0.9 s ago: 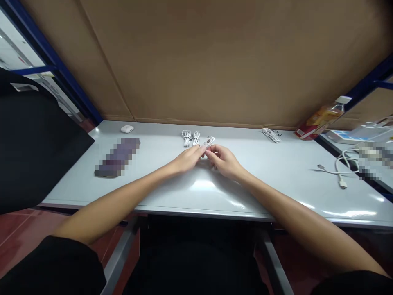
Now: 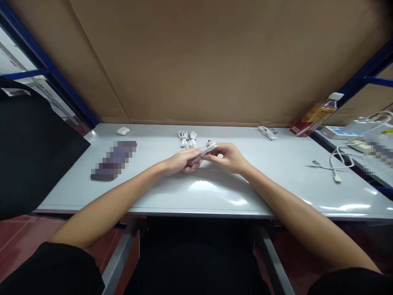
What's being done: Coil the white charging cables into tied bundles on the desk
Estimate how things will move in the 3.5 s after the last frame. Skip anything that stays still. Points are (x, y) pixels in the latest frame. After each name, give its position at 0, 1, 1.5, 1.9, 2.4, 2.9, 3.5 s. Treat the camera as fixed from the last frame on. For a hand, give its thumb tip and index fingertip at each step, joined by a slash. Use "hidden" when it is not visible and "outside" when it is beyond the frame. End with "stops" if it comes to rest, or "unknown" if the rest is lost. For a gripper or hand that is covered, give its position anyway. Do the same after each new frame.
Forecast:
left hand: (205, 148)/(198, 163) (206, 144)/(202, 148) (207, 152)/(204, 146) (200, 160)/(206, 139) (202, 151)/(203, 147) (205, 146)/(204, 150) (206, 148)/(199, 161)
right hand: (203, 157)/(202, 158) (206, 151)/(204, 158) (205, 151)/(207, 156) (209, 150)/(207, 154) (207, 149)/(205, 154) (212, 150)/(208, 156) (210, 154)/(203, 160)

